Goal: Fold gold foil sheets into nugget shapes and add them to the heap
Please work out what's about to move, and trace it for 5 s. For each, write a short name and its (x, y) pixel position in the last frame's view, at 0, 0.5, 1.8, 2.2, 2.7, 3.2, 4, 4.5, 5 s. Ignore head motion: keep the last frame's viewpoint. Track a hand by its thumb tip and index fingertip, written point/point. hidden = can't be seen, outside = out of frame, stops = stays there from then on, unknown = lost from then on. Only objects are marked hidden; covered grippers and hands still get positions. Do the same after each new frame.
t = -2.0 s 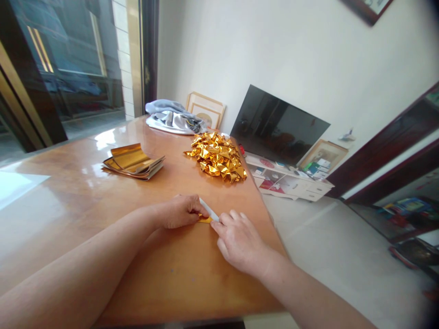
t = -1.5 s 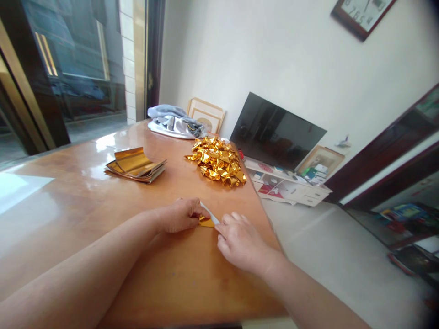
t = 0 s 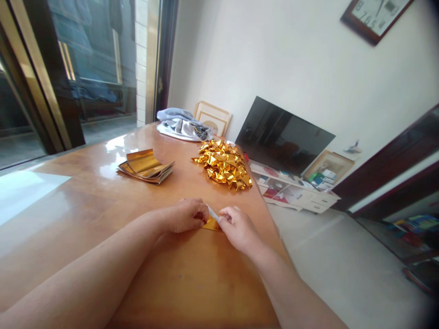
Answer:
gold foil sheet with white backing: (211, 220) (213, 217) outside hidden hidden hidden hidden hidden hidden
left hand: (200, 224)/(206, 224) (203, 219)/(204, 220) outside unknown

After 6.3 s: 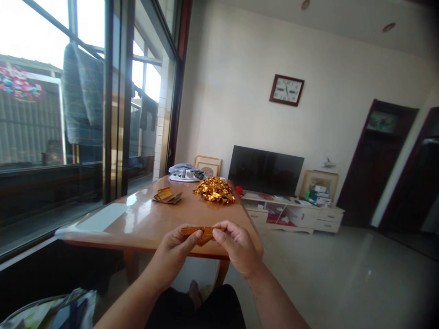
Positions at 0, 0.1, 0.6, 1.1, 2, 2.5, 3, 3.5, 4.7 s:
gold foil sheet with white backing: (205, 235) (205, 235) (207, 236) (207, 238) (207, 239) (210, 237) (210, 236) (208, 236) (215, 252)
left hand: (202, 233)/(204, 239) (202, 233)/(204, 240) (200, 233)/(203, 234) (197, 234)/(201, 239) (192, 234)/(204, 233) (182, 224)/(200, 226) (201, 230)/(201, 242) (202, 229)/(200, 240) (205, 232)/(208, 243)
right hand: (217, 231)/(213, 232) (217, 231)/(213, 234) (221, 231)/(216, 237) (223, 233)/(218, 238) (225, 234)/(221, 239) (225, 229)/(221, 236) (225, 228)/(220, 235) (232, 225)/(225, 227) (214, 240)/(215, 246)

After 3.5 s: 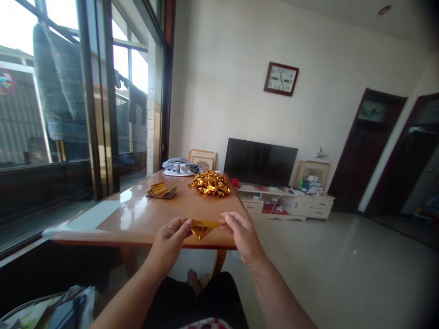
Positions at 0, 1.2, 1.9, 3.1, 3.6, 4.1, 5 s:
gold foil sheet with white backing: (202, 228) (209, 243) (208, 235) (206, 241) (205, 248) (204, 247) (197, 233)
left hand: (196, 221)/(194, 232) (198, 224)/(202, 235) (202, 228)/(201, 229) (208, 226)/(206, 232) (206, 226)/(202, 238) (206, 226)/(203, 237) (193, 219)/(191, 229)
right hand: (226, 216)/(220, 218) (208, 232)/(210, 237) (211, 226)/(212, 231) (209, 228)/(208, 236) (204, 233)/(207, 241) (205, 232)/(207, 240) (208, 231)/(207, 238)

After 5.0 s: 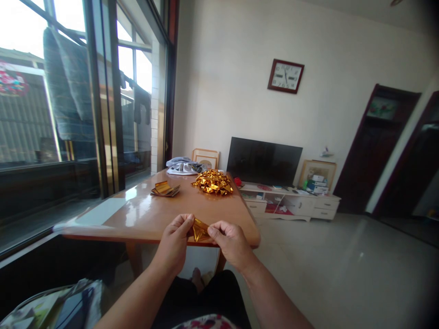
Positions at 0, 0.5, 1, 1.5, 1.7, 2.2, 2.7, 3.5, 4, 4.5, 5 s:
gold foil sheet with white backing: (200, 230) (201, 230) (204, 237) (205, 234) (208, 234) (204, 239) (203, 232) (205, 237) (197, 242) (178, 247) (178, 249)
left hand: (196, 217)/(193, 227) (191, 216)/(193, 223) (205, 229)/(201, 229) (203, 230)/(201, 227) (209, 235)/(206, 238) (209, 232)/(208, 238) (206, 226)/(204, 230) (209, 228)/(208, 234) (201, 229)/(201, 234) (185, 234)/(181, 243) (184, 235)/(179, 247)
right hand: (210, 229)/(209, 235) (211, 229)/(211, 237) (210, 231)/(210, 238) (213, 229)/(214, 234) (211, 232)/(213, 237) (214, 229)/(211, 233) (215, 225)/(213, 227) (211, 224)/(211, 226) (203, 224)/(202, 227) (189, 225)/(189, 234) (188, 224)/(190, 236)

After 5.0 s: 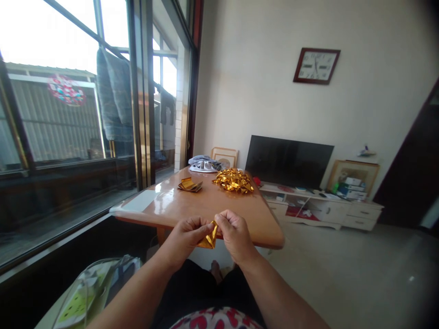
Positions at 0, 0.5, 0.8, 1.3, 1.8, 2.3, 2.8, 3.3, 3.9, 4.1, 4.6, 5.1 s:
gold foil sheet with white backing: (210, 237) (195, 227) (198, 224) (203, 218) (205, 222) (204, 228) (204, 232) (204, 225) (202, 223) (200, 227) (202, 229) (203, 222)
left hand: (216, 225)/(210, 235) (198, 218)/(196, 227) (198, 218)/(199, 224) (201, 219)/(201, 224) (206, 221)/(204, 226) (205, 220)/(207, 227) (208, 223)/(207, 230) (200, 221)/(199, 224) (198, 217)/(195, 210) (201, 219)/(197, 211) (202, 218)/(198, 209) (205, 214)/(202, 213)
right hand: (217, 215)/(219, 226) (209, 213)/(207, 218) (204, 214)/(202, 215) (206, 213)/(205, 217) (209, 212)/(209, 217) (212, 212)/(211, 219) (210, 216)/(210, 223) (216, 213)/(215, 217) (213, 218)/(213, 221) (206, 222)/(206, 223) (206, 220)/(206, 225) (209, 217)/(208, 222)

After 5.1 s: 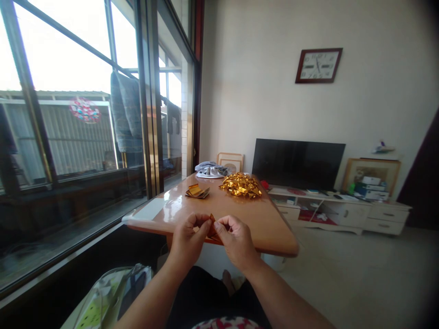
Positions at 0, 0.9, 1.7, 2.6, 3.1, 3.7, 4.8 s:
gold foil sheet with white backing: (212, 229) (210, 228) (212, 237) (213, 245) (216, 241) (214, 227) (221, 221)
left hand: (213, 222)/(210, 220) (212, 220)/(209, 224) (210, 219)/(209, 222) (211, 224)/(209, 233) (214, 222)/(211, 230) (207, 214)/(205, 220) (212, 219)/(211, 223)
right hand: (217, 224)/(216, 229) (215, 226)/(215, 233) (215, 228)/(216, 235) (216, 233)/(217, 238) (219, 230)/(219, 235) (227, 226)/(227, 234) (233, 220)/(233, 218)

